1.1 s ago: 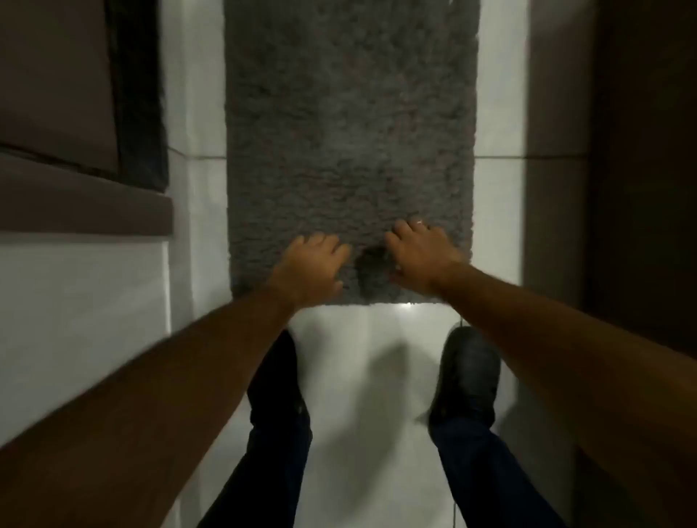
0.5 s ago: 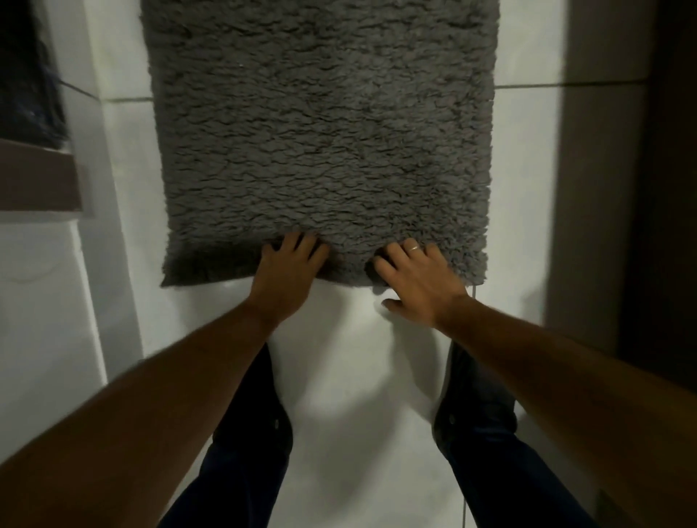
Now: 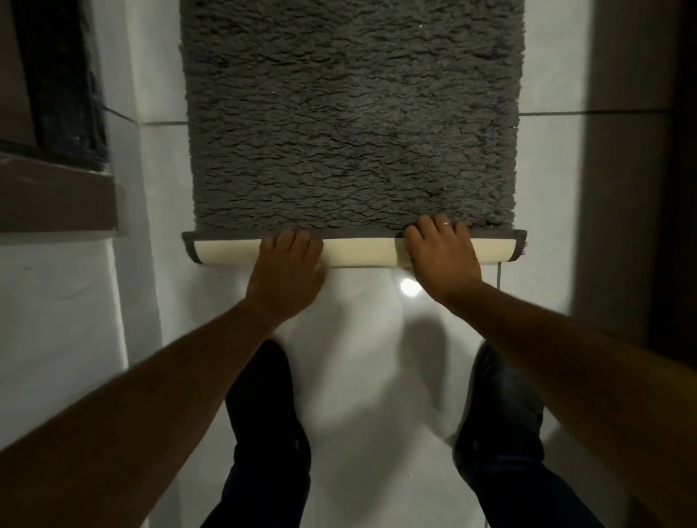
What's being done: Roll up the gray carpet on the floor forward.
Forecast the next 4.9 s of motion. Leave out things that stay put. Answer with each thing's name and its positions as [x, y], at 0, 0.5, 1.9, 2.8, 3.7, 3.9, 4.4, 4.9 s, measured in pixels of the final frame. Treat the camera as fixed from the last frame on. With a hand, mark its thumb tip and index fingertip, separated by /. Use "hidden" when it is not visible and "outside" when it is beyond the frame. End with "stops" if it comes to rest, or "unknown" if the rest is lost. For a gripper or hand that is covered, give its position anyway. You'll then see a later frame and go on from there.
gray shaggy carpet with cream backing: [353, 136] [352, 124] [352, 119] [355, 130] [356, 197] [354, 200] [353, 176] [359, 226]
left hand: [319, 271]/[310, 248] [310, 248]/[313, 225] [333, 286]/[323, 215] [306, 278]/[304, 220] [316, 300]/[312, 248] [312, 285]/[307, 224] [317, 236]/[306, 174] [320, 258]/[323, 183]
right hand: [417, 255]/[414, 235] [417, 249]/[415, 236] [413, 222]/[429, 195] [419, 271]/[425, 233] [422, 287]/[415, 232] [421, 270]/[425, 229] [410, 234]/[427, 160] [416, 250]/[414, 209]

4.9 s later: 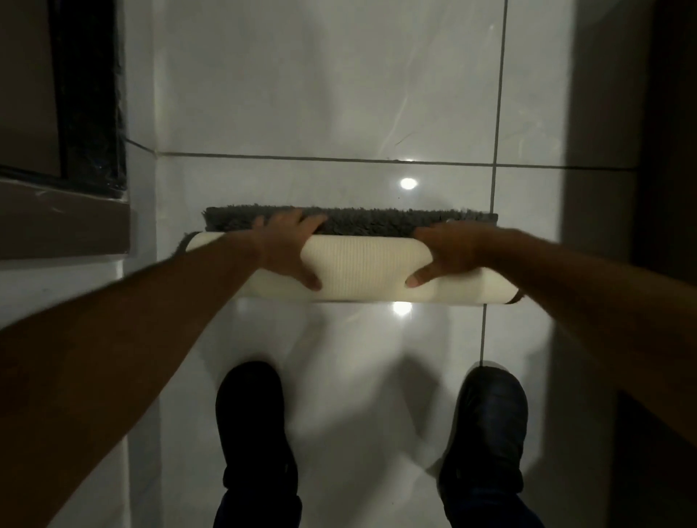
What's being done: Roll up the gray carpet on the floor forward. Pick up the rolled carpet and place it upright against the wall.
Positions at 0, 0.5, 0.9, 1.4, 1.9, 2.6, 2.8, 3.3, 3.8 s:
gray shaggy carpet with cream backing: [357, 259] [355, 248] [357, 256] [372, 254] hidden hidden hidden hidden hidden
left hand: [320, 288]/[326, 218] [325, 248]/[323, 204] [323, 262]/[320, 212] [300, 237]/[211, 220] unknown
right hand: [409, 286]/[409, 246] [332, 261]/[344, 210] [335, 277]/[339, 220] [337, 277]/[353, 227] unknown

